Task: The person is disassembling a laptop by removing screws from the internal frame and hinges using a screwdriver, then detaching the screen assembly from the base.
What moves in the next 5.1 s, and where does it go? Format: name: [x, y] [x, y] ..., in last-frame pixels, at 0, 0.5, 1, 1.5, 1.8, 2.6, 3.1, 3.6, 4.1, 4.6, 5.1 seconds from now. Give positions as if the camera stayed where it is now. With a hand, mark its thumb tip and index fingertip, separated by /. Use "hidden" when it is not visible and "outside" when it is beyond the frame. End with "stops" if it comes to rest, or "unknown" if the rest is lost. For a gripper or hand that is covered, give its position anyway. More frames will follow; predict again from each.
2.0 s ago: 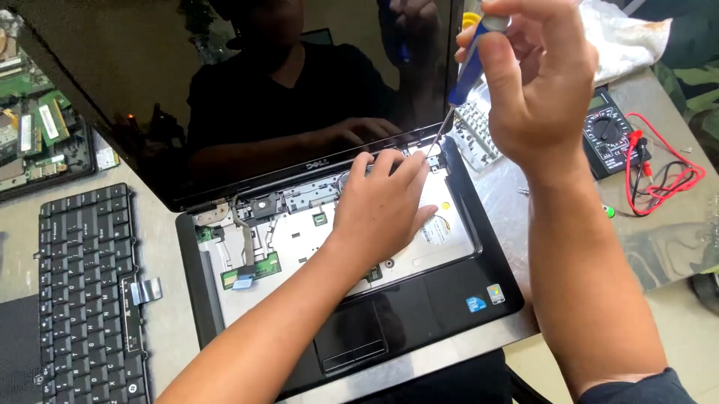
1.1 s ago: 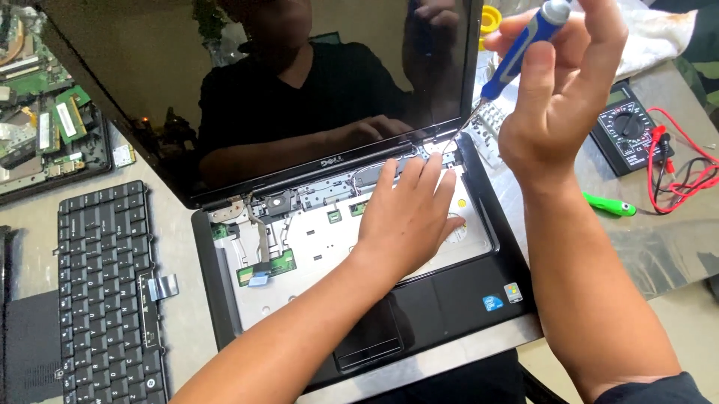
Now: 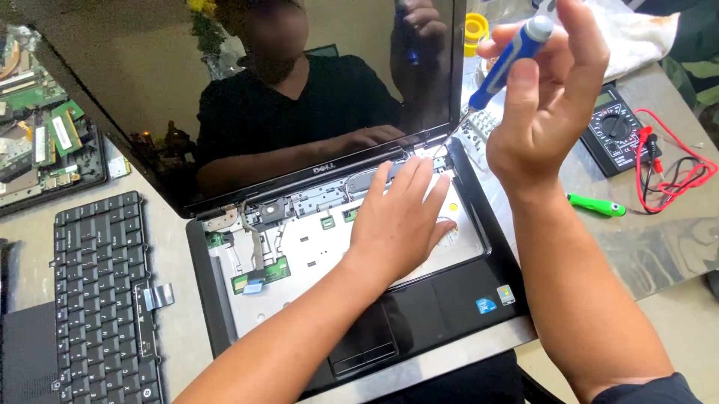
blue and gray screwdriver: [492, 85] [486, 89] [488, 87] [484, 93] [484, 92] [492, 88] [498, 85] [524, 87] [538, 83] [504, 87] [474, 93]
left hand: [453, 223]/[444, 177] [451, 223]/[443, 179] [453, 224]/[443, 178] [452, 224]/[443, 178] [452, 223]/[443, 179] [453, 224]/[444, 179] [453, 223]/[444, 179] [445, 210]/[433, 181] [436, 183]/[427, 184] [460, 219]/[441, 217] [453, 223]/[436, 212]
right hand: [528, 61]/[563, 9] [502, 85]/[538, 25] [523, 63]/[557, 18] [500, 85]/[541, 23] [504, 79]/[543, 18] [518, 52]/[562, 14] [540, 62]/[559, 17] [583, 60]/[611, 10] [602, 50]/[623, 3] [551, 70]/[582, 26] [503, 83]/[520, 43]

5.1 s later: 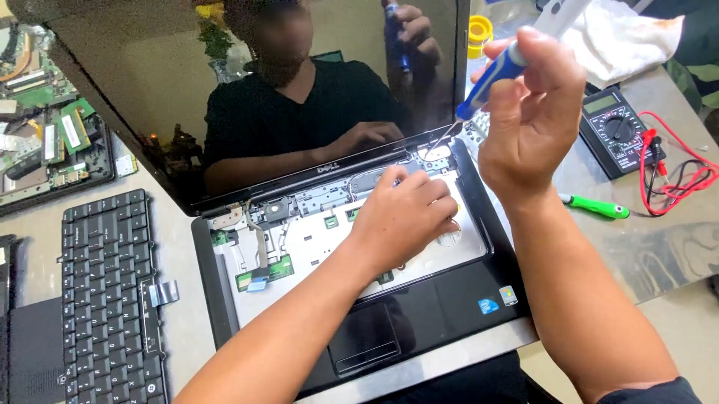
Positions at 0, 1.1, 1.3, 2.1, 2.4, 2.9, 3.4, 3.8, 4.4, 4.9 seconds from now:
blue and gray screwdriver: [479, 93] [467, 92] [467, 95] [499, 90] [496, 92] [518, 162] [493, 180] [492, 182] [492, 187] [493, 103]
left hand: [457, 223]/[440, 212] [452, 221]/[446, 203] [454, 221]/[445, 207] [176, 216]/[180, 221] [277, 195]/[289, 187] [523, 98]/[523, 96] [495, 125]/[496, 135] [488, 131]/[487, 138] [491, 111]/[497, 110] [97, 156]/[69, 137]
right hand: [508, 83]/[525, 43] [476, 87]/[501, 31] [480, 65]/[511, 21] [483, 93]/[512, 71] [474, 97]/[530, 75] [518, 177]/[557, 172] [482, 203]/[513, 209] [477, 206]/[508, 210] [479, 209]/[505, 212] [516, 98]/[528, 66]

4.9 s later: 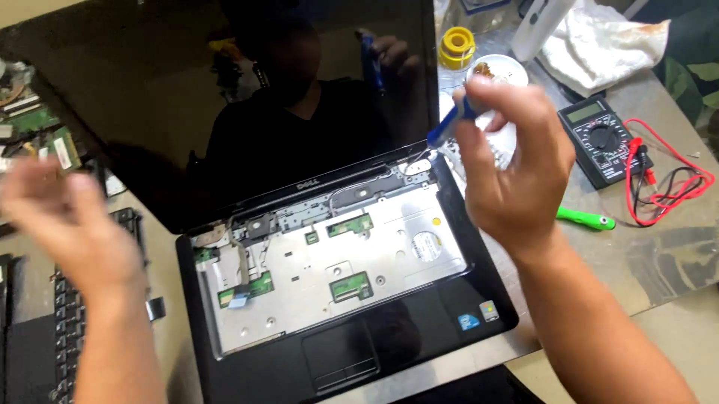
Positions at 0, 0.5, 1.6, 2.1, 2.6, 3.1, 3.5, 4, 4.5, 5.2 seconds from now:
blue and gray screwdriver: [446, 123] [438, 95] [440, 98] [433, 100] [441, 110] [450, 109] [450, 106] [454, 97] [464, 96] [498, 85]
left hand: [74, 181]/[46, 164] [140, 201]/[153, 190] [136, 198]/[152, 214] [131, 200]/[150, 213] [121, 203]/[145, 197] [123, 204]/[144, 217] [124, 202]/[147, 215] [125, 203]/[147, 221] [125, 202]/[143, 227] [126, 201]/[143, 227]
right hand: [469, 119]/[476, 88] [471, 56]/[464, 37] [467, 79]/[495, 33] [455, 97]/[472, 45] [457, 97]/[504, 48] [482, 101]/[502, 57] [478, 88]/[498, 50] [479, 87]/[505, 44] [491, 59]/[520, 31] [545, 43]/[555, 24]

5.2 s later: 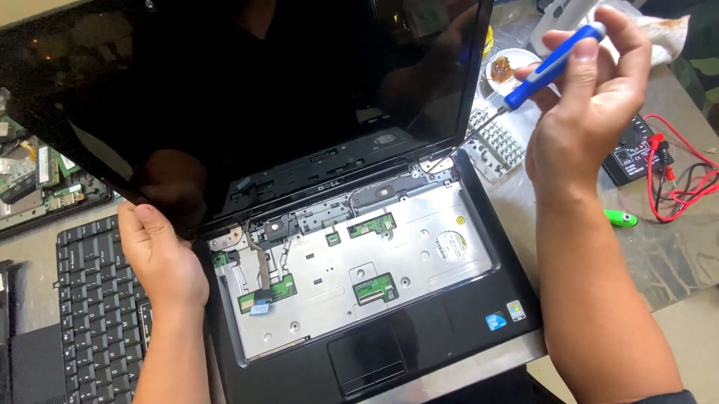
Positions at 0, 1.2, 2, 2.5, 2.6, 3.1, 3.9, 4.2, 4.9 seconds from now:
blue and gray screwdriver: [534, 82] [588, 79] [574, 73] [151, 216] [108, 232] [100, 244] [103, 237] [110, 231] [96, 245]
black Dell laptop: [328, 184] [326, 184] [319, 186] [323, 194] [318, 196] [297, 223] [305, 218] stops
left hand: [138, 207]/[156, 233] [145, 204]/[161, 224] [153, 201]/[164, 204] [159, 196]/[175, 185] [161, 196]/[176, 183] [177, 206]/[166, 181] [158, 199]/[170, 177] [157, 199]/[171, 177] [192, 240]/[162, 178]
right hand: [589, 38]/[599, 18] [654, 30]/[668, 11] [645, 43]/[619, 37] [152, 194]/[168, 139] [104, 216]/[107, 161] [88, 225]/[80, 184] [99, 213]/[78, 182] [97, 190]/[72, 169] [63, 227]/[82, 178]

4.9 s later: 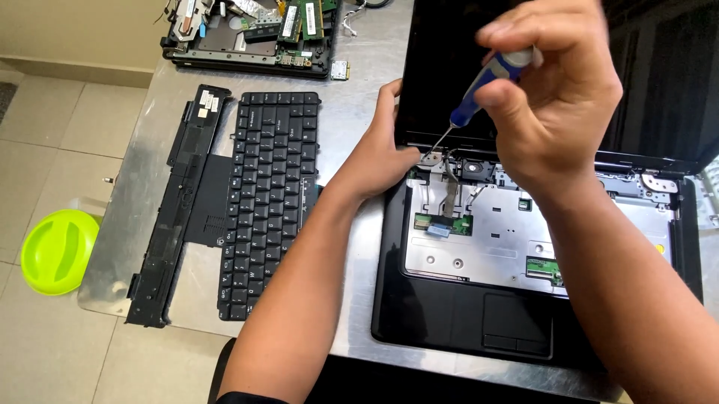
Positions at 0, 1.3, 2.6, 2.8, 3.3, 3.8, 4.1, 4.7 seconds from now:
blue and gray screwdriver: [472, 102] [474, 88] [472, 80] [469, 87] [475, 91] [477, 79] [488, 71] outside
black Dell laptop: [539, 180] [546, 177] [545, 175] [546, 175] [546, 174] [545, 174] [546, 174] [546, 160]
right hand: [493, 69]/[504, 36] [508, 50]/[498, 26] [489, 63]/[492, 10] [486, 62]/[502, 8] [483, 63]/[489, 19] [490, 44]/outside [518, 27]/outside unknown

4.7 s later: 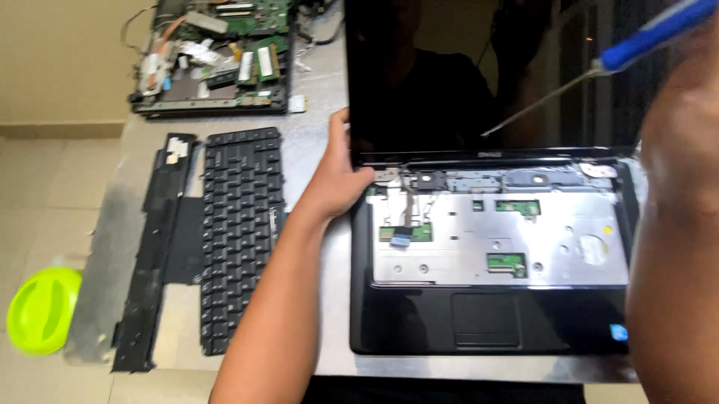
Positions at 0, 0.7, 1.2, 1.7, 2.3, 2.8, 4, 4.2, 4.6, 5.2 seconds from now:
blue and gray screwdriver: [626, 140] outside outside outside [716, 266] [687, 264] hidden hidden hidden [664, 229]
left hand: [367, 171]/[364, 112] [372, 172]/[359, 122] [372, 170]/[360, 121] [369, 171]/[359, 120] [368, 173]/[358, 121] [362, 176]/[355, 124] [355, 125]/[365, 125] [355, 123]/[363, 130] [354, 121]/[353, 113] [361, 118]/[358, 109]

